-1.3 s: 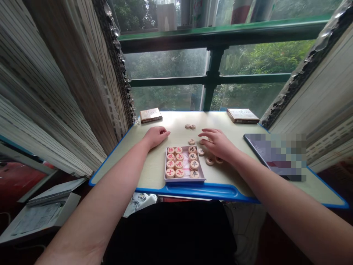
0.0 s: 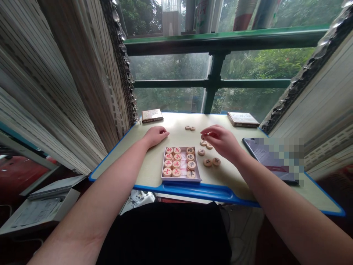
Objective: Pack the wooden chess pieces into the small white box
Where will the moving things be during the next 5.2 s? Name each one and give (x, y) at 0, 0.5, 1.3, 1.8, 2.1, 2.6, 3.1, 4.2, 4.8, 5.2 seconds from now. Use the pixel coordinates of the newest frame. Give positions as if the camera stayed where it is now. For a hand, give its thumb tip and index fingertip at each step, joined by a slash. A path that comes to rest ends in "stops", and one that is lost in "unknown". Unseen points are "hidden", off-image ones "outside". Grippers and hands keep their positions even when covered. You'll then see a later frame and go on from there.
round wooden chess piece with black character: (203, 143) (203, 143) (200, 145) (198, 146) (195, 145) stops
round wooden chess piece with black horse character: (209, 146) (209, 146) hidden hidden (210, 146) (202, 145) (193, 158) (191, 173) stops
right hand: (202, 136)/(199, 135) (191, 180)/(187, 180) (198, 150)/(197, 150) (201, 143)/(197, 143) (206, 145)/(203, 146) (201, 144)/(199, 142) (194, 163)/(191, 159) (197, 175)/(193, 177) (193, 174)/(188, 173) (191, 164)/(186, 164)

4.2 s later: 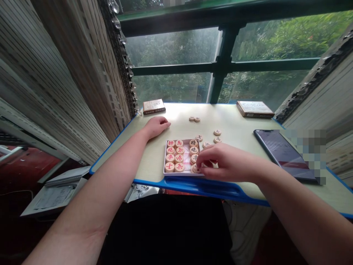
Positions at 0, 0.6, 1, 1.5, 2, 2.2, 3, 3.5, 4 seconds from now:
right hand: (203, 170)/(199, 172) (199, 169)/(193, 167) (196, 158)/(191, 158) (193, 154)/(188, 156) (197, 157)/(193, 158) (199, 149)/(196, 150) (218, 140)/(218, 140) (219, 125)/(218, 123) (205, 135)/(201, 132)

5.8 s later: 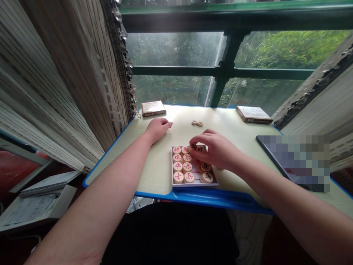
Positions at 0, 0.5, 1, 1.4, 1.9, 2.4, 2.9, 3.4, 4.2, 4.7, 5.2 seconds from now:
pair of round wooden chess pieces: (197, 123) (197, 123) (197, 123) (197, 123) (197, 123) (197, 123) (197, 123) (197, 123) (196, 123) (203, 146) (198, 157)
right hand: (192, 151)/(190, 146) (193, 153)/(192, 150) (193, 154)/(191, 149) (193, 153)/(192, 149) (209, 136)/(207, 139) (223, 139)/(219, 137) (215, 154)/(212, 151) (230, 167)/(221, 153) (194, 124)/(193, 125) (206, 149)/(194, 144) (204, 155)/(192, 152)

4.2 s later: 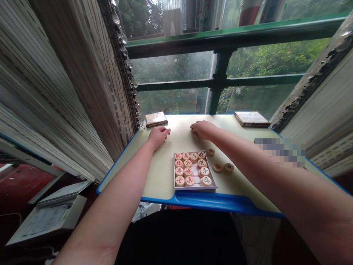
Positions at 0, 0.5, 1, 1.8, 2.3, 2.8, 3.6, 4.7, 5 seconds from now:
pair of round wooden chess pieces: (195, 130) (200, 152) (196, 163) (195, 163) (196, 165) (195, 166) (193, 166) (196, 166) (197, 167)
left hand: (170, 129)/(169, 134) (171, 130)/(170, 135) (172, 131)/(170, 135) (199, 156)/(199, 157) (198, 161)/(200, 155) (197, 166)/(195, 166) (194, 168)/(193, 164) (195, 166)/(193, 167) (198, 168)/(195, 167)
right hand: (193, 132)/(192, 132) (201, 155)/(191, 151) (201, 160)/(191, 158) (214, 133)/(209, 134) (209, 142)/(204, 142) (207, 142)/(201, 143) (205, 139)/(200, 140) stops

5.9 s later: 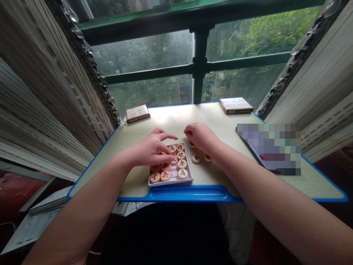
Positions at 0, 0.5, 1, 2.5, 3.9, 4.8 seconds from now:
round wooden chess piece with black character: (192, 144) (192, 144) (176, 137) (176, 150) (182, 154) (179, 156)
left hand: (174, 159)/(173, 160) (174, 146)/(172, 151) (172, 136)/(173, 136) (169, 132)/(167, 138) (173, 161)/(178, 145) (173, 159)/(178, 145)
right hand: (188, 133)/(183, 134) (193, 138)/(186, 136) (178, 141)/(171, 133) (176, 155)/(174, 150) (182, 159)/(181, 157) (184, 161)/(180, 164)

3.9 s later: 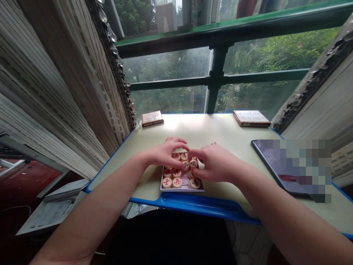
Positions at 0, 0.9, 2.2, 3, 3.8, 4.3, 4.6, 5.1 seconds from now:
round wooden chess piece with black character: (214, 144) (214, 144) (206, 153) (194, 152) (188, 153) (188, 157) (185, 169) (185, 173)
left hand: (185, 169)/(190, 153) (185, 167)/(190, 153) (186, 172)/(198, 150) (190, 158)/(187, 152) (188, 158)/(189, 152) (187, 163)/(189, 155) (184, 177)/(186, 168) (183, 178)/(182, 169)
right hand: (194, 168)/(193, 165) (196, 170)/(191, 173) (205, 156)/(203, 152) (190, 155)/(194, 152) (183, 152)/(193, 157) (190, 141)/(193, 151) (197, 133)/(199, 144) (194, 137)/(199, 148)

